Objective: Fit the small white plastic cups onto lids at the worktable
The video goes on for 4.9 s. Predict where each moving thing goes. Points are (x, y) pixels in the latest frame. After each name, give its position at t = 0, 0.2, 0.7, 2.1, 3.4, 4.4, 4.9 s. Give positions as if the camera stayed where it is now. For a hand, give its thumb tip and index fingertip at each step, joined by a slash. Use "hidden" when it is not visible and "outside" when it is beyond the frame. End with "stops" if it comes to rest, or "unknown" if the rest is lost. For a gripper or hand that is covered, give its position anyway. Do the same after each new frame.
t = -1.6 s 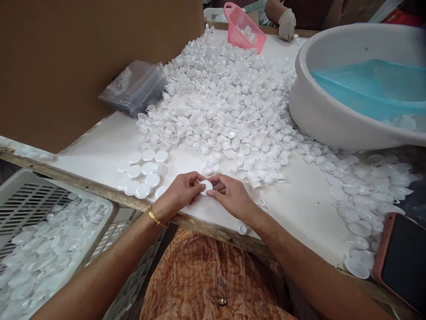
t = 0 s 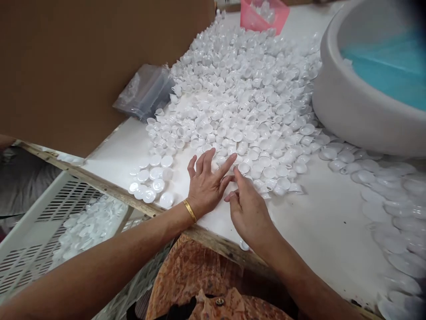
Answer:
white plastic lid: hidden hidden (200, 196) (214, 199) (203, 196) (214, 193) (185, 193)
small white plastic cup: hidden hidden (206, 194) (218, 198) (209, 194) (208, 193) (182, 191)
left hand: (232, 176)/(234, 157) (221, 172)/(220, 150) (181, 151)/(181, 140) (194, 153)/(196, 135) (198, 207)/(200, 190) (209, 199)/(214, 182) (209, 211)/(220, 206)
right hand: (234, 194)/(231, 167) (227, 200)/(222, 176) (204, 214)/(197, 192) (215, 201)/(215, 209) (206, 207)/(207, 209) (211, 198)/(210, 207) (353, 168)/(340, 157)

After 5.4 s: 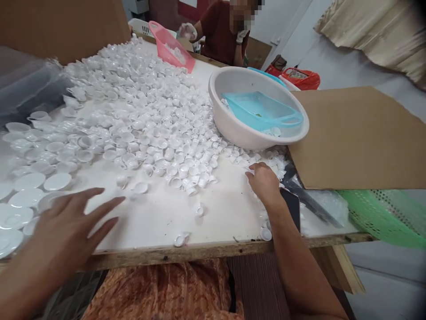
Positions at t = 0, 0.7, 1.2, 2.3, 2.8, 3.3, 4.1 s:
white plastic lid: hidden (229, 183) (160, 198) (146, 196) (140, 197) (79, 216) (79, 216)
small white plastic cup: (140, 188) (140, 188) (148, 216) (145, 225) stops
left hand: (118, 214)/(135, 200) (126, 206)/(132, 190) (143, 208)/(141, 223) (125, 197)/(134, 187) (134, 194)/(136, 196) (128, 172)/(132, 163) (153, 171)/(155, 154)
right hand: (250, 173)/(251, 170) (234, 180)/(234, 177) (164, 193)/(161, 190) (151, 192)/(149, 188) (144, 192)/(142, 189) (150, 191)/(145, 185) (156, 205)/(153, 209)

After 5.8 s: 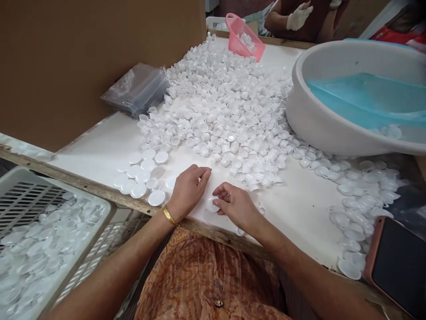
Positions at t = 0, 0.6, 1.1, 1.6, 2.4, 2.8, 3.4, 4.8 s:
white plastic lid: (213, 204) hidden hidden hidden (202, 193) (189, 195) (191, 195) (196, 194)
small white plastic cup: hidden hidden hidden hidden (207, 193) (195, 198) (194, 198) hidden
left hand: (208, 173)/(212, 172) (218, 172)/(219, 156) (227, 171)/(232, 153) (236, 179)/(244, 160) (189, 148)/(199, 141) (179, 145)/(197, 139) (180, 148)/(190, 143) (144, 155)/(140, 141)
right hand: (215, 202)/(214, 196) (216, 200)/(215, 198) (222, 199)/(219, 191) (230, 199)/(240, 164) (210, 194)/(203, 183) (195, 198)/(190, 185) (199, 197)/(189, 192) (190, 197)/(188, 188)

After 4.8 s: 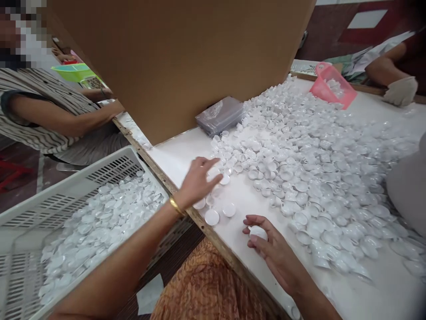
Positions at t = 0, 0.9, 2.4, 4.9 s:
left hand: (224, 175)/(220, 160) (217, 181)/(214, 172) (142, 182)/(142, 172) (259, 253)/(279, 247)
right hand: (253, 234)/(248, 220) (213, 218)/(217, 182) (153, 216)/(149, 199) (305, 290)/(298, 263)

